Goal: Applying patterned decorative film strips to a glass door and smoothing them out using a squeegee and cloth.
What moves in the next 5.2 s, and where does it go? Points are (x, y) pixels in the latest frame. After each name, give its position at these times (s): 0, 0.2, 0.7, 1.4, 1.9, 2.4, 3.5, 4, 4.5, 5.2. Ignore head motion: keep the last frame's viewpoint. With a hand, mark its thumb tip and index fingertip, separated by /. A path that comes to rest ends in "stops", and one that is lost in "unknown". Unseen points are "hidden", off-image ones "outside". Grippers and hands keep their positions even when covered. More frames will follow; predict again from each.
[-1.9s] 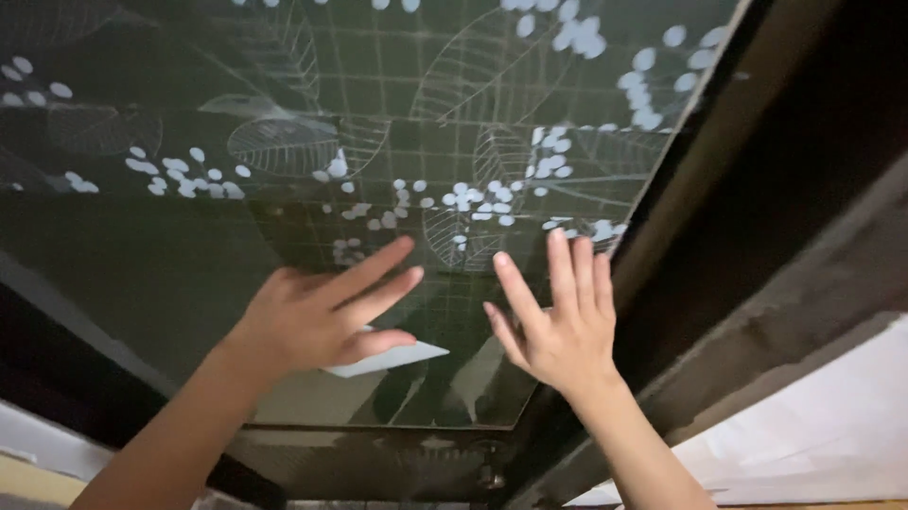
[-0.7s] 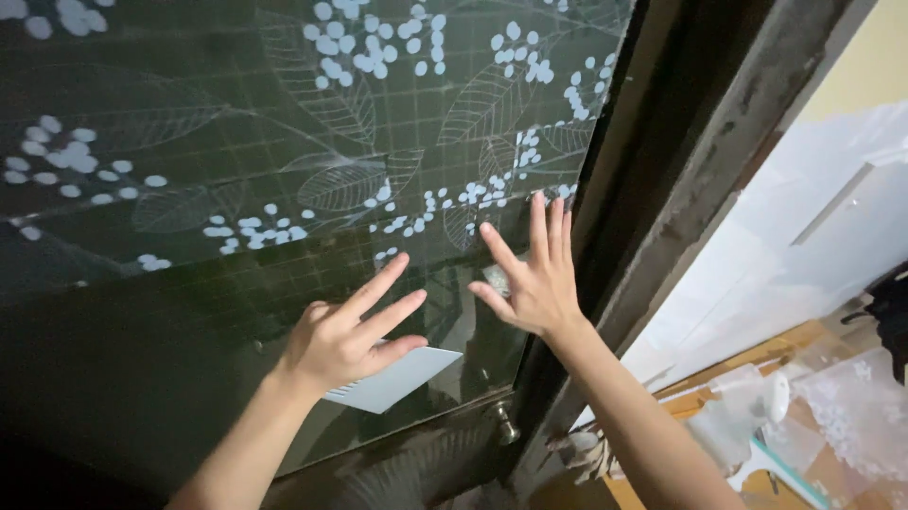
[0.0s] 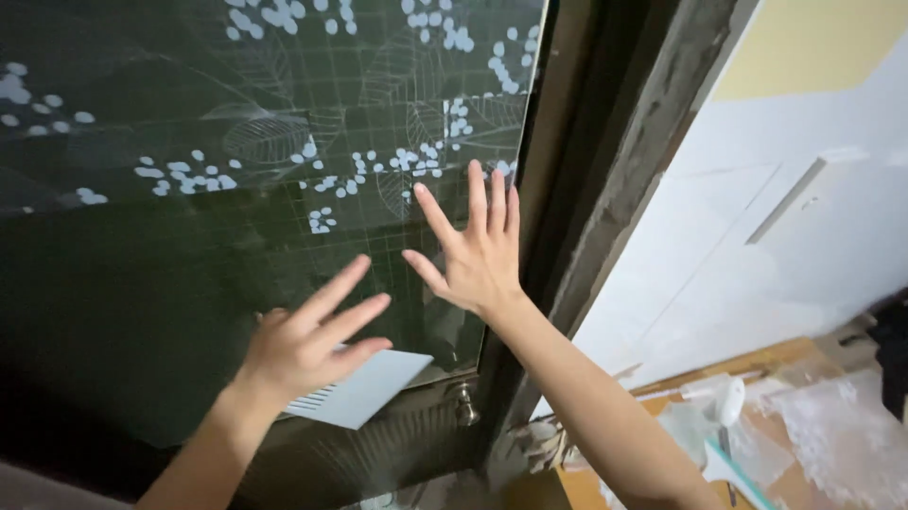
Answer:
white plastic scraper card: (360, 388) (371, 396) (352, 401) (631, 435) hidden hidden hidden hidden hidden hidden
beige wiping cloth: (545, 446) (545, 446) (545, 446) (545, 446) (545, 446) (504, 399) (487, 314) (436, 388) (284, 441) (339, 364)
left hand: (378, 341)/(391, 302) (396, 349)/(407, 306) (380, 347)/(388, 308) (567, 357)/(572, 349) (552, 449)/(552, 429) (485, 372)/(486, 352) (491, 291)/(492, 284) (433, 398)/(433, 394) (301, 449)/(290, 427) (301, 356)/(286, 351)
right hand: (403, 251)/(414, 187) (404, 248)/(418, 182) (411, 251)/(424, 185) (638, 390)/(625, 378) (645, 490)/(625, 473) (599, 416)/(620, 420) (520, 210)/(496, 190) (519, 209)/(499, 192) (500, 227)/(496, 215) (490, 224)/(488, 203)

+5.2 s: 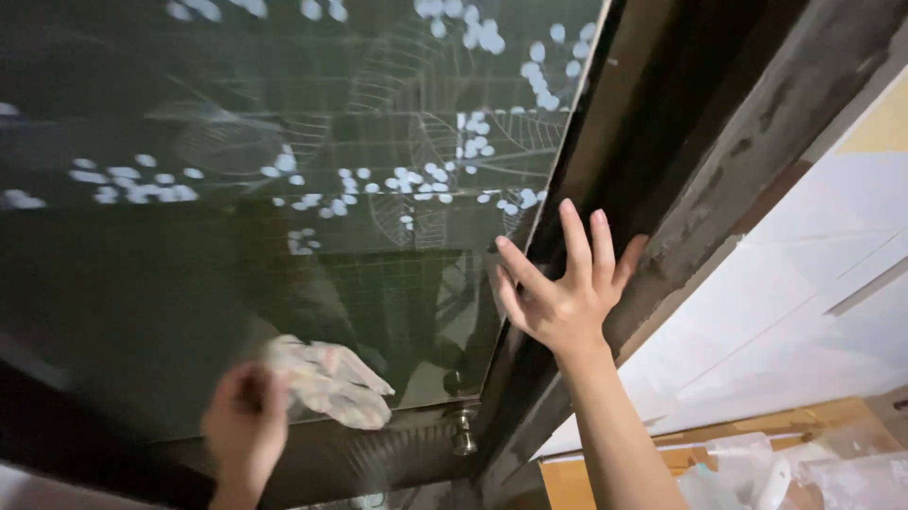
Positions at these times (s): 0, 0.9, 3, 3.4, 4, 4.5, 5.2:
beige wiping cloth: (326, 380) outside (67, 297) (24, 275) (100, 322) (0, 273) outside
small leaf-patterned film strip: (234, 146) (234, 146) (234, 146) (234, 146) (234, 146) (234, 146) (181, 139)
left hand: (278, 377)/(263, 369) outside (107, 300)/(84, 311) (42, 269)/(61, 289) (182, 320)/(173, 327) (54, 270)/(64, 298) (65, 288)/(50, 293)
right hand: (499, 264)/(499, 241) (513, 281)/(553, 241) (318, 277)/(337, 232) (301, 263)/(327, 206) (284, 235)/(302, 194) (186, 160)/(179, 130) (145, 145)/(157, 148)

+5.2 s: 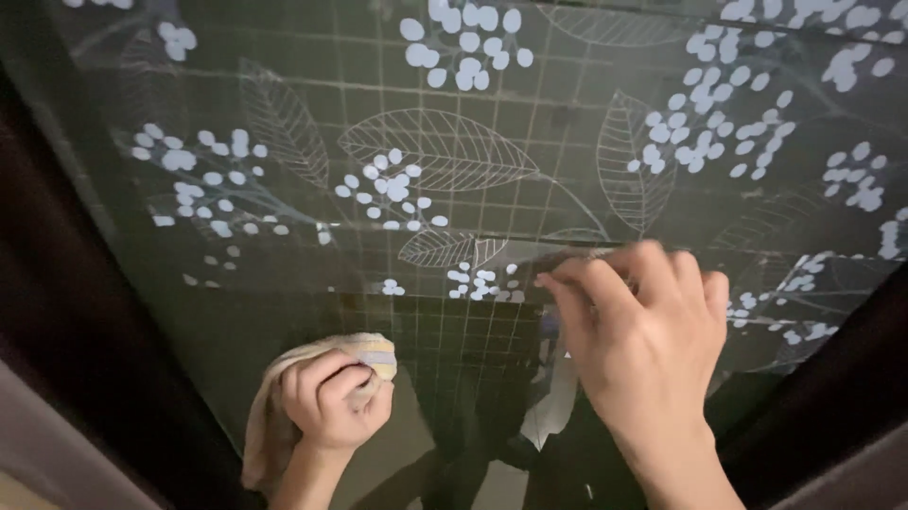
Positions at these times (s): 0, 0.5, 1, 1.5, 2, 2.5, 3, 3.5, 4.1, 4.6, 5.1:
beige wiping cloth: (305, 385) (361, 437) outside outside (446, 454) (466, 438) (464, 418) (421, 444) (407, 431) (408, 433) (398, 436)
small leaf-patterned film strip: (560, 261) (521, 280) (581, 460) (680, 493) (534, 295) (525, 289) (543, 280) (549, 281) (550, 286) (550, 284) (546, 291)
left hand: (376, 372)/(364, 376) (382, 428)/(386, 452) (610, 482)/outside outside (492, 306)/(490, 303) (495, 295)/(504, 293) (495, 278)/(496, 266) (502, 316)/(497, 284) (490, 321)/(489, 285) (491, 314)/(491, 283) (438, 309)/(447, 291)
right hand: (546, 267)/(568, 272) (539, 284)/(552, 275) (645, 447)/(655, 446) (816, 419)/(811, 415) (665, 365)/(655, 364) (531, 358)/(547, 308) (558, 335)/(576, 296) (547, 340)/(570, 298) (543, 327)/(561, 292) (545, 326)/(564, 289) (563, 335)/(584, 301)

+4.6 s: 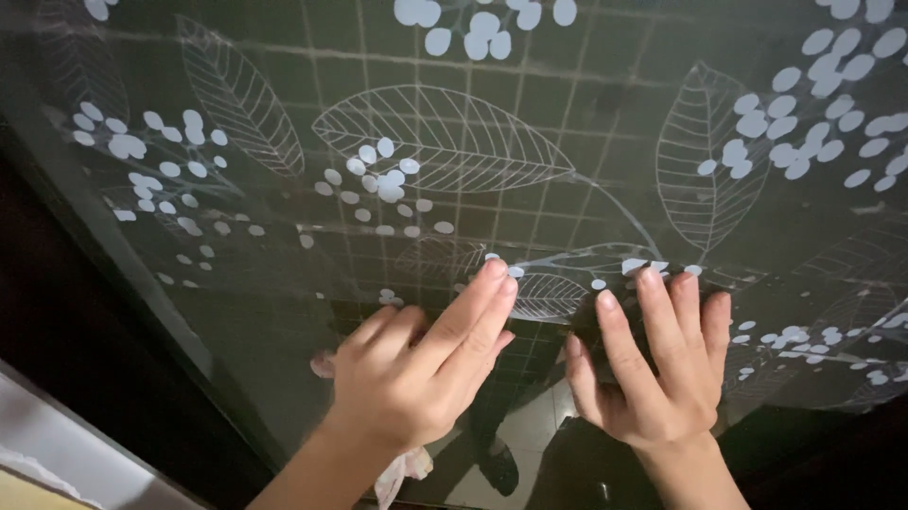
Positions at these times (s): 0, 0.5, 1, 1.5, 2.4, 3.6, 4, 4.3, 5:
beige wiping cloth: (403, 472) (392, 471) (385, 464) hidden hidden hidden hidden hidden hidden
small leaf-patterned film strip: (585, 286) (578, 292) (588, 283) (583, 282) (571, 288) stops
left hand: (510, 330)/(513, 291) (448, 316)/(458, 300) (383, 326)/(427, 320) (404, 329)/(430, 320) (447, 353)/(463, 303) (491, 352)/(503, 300) (499, 349)/(508, 302) stops
right hand: (576, 340)/(602, 298) (597, 353)/(627, 316) (530, 356)/(545, 318) (505, 360)/(523, 304) (504, 358)/(523, 303) (598, 336)/(727, 299) (566, 333)/(647, 289) stops

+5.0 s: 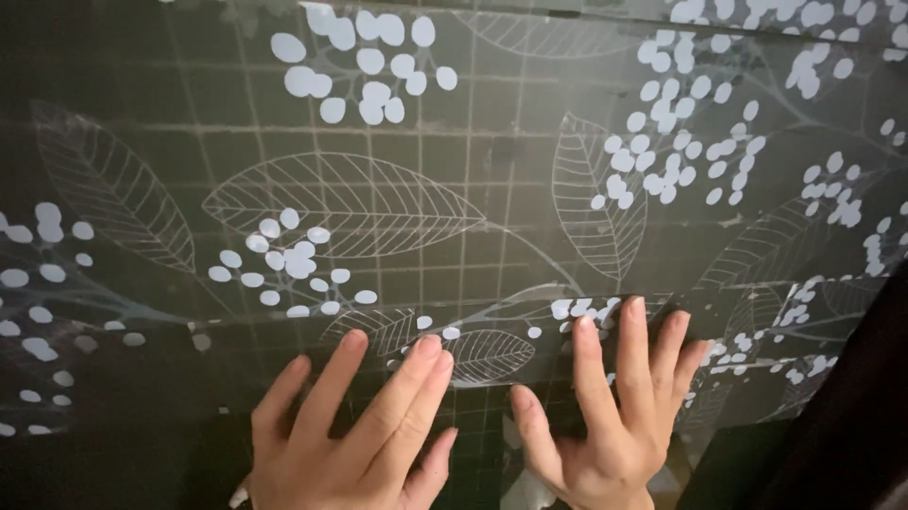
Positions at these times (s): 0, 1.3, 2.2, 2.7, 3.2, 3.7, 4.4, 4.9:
left hand: (449, 416)/(445, 362) (415, 428)/(395, 363) (421, 436)/(420, 380) (421, 432)/(426, 394) (426, 433)/(419, 395) (429, 434)/(419, 391) (436, 455)/(408, 398) (437, 451)/(407, 397)
right hand: (517, 386)/(580, 325) (500, 432)/(516, 376) (582, 424)/(584, 386) (592, 424)/(595, 378) (571, 436)/(572, 386) (579, 438)/(574, 393) (534, 479)/(561, 424) (536, 474)/(564, 418)

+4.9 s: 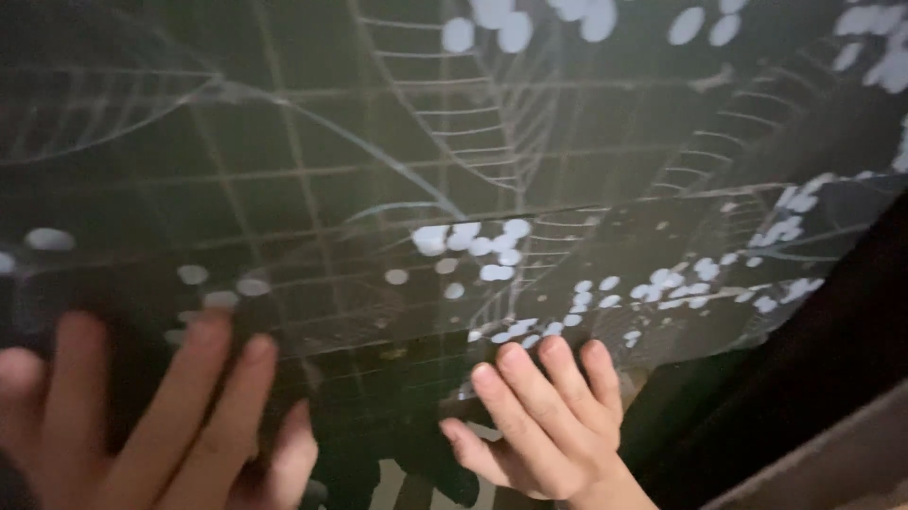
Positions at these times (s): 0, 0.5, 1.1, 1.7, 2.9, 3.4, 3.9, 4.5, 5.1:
left hand: (307, 424)/(266, 359) outside/(335, 439) (561, 379)/(572, 370) (555, 390)/(571, 364) (539, 401)/(556, 376) (530, 396)/(550, 372) (539, 392)/(546, 372) (536, 388)/(553, 376) (556, 407)/(558, 379)
right hand: (449, 430)/(482, 368) (610, 413)/(618, 389) (610, 391)/(632, 334) (607, 392)/(628, 336) (624, 350)/(653, 277) (657, 364)/(734, 280) (646, 345)/(699, 258) (696, 326)/(741, 265) (667, 363)/(707, 305)

